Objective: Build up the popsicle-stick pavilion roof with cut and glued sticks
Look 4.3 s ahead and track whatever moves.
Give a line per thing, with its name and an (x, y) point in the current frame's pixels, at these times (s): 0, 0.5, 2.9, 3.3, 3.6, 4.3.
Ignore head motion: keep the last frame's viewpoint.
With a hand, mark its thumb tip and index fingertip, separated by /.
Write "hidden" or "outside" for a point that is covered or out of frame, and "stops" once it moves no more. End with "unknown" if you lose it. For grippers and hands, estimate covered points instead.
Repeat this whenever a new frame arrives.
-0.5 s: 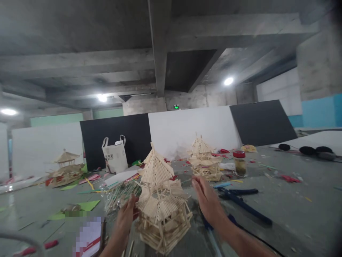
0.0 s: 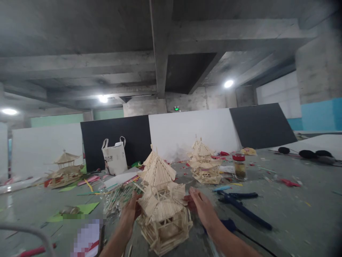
dark blue hot glue gun: (225, 226) (225, 226) (225, 226) (225, 226) (194, 224) (197, 217)
thin wooden stick: hidden outside outside outside (150, 256) outside
right hand: (191, 187)/(187, 197) (194, 189)/(193, 192) (226, 230)/(216, 215) (222, 230)/(215, 225) (220, 228)/(216, 223) (213, 217)/(216, 219)

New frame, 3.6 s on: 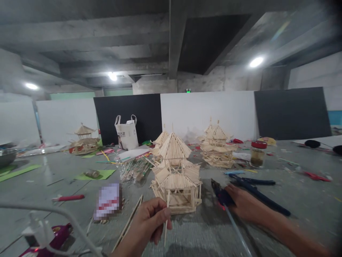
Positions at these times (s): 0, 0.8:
dark blue hot glue gun: (223, 196) (228, 190)
right hand: (228, 204)/(224, 199) (222, 194)/(224, 195)

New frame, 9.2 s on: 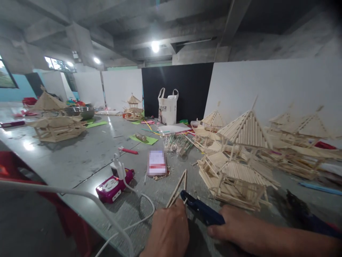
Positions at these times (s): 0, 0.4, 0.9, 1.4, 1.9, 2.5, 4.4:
dark blue long-handled cutters: (204, 210) (208, 214) (212, 215) (213, 215) (211, 215) (209, 214) hidden
thin wooden stick: (184, 203) (190, 207) (191, 206) (189, 204) (190, 204) (187, 203) (182, 202)
left hand: (175, 212)/(181, 215) (181, 215)/(188, 222) (186, 207)/(188, 218) (187, 203)/(193, 223) (184, 207)/(186, 216) (180, 211)/(185, 216) (175, 210)/(179, 216)
right hand: (215, 233)/(227, 244) (222, 239)/(235, 251) (227, 243)/outside (235, 242)/(237, 248) (226, 241)/(233, 245) (225, 239)/(230, 249) unknown

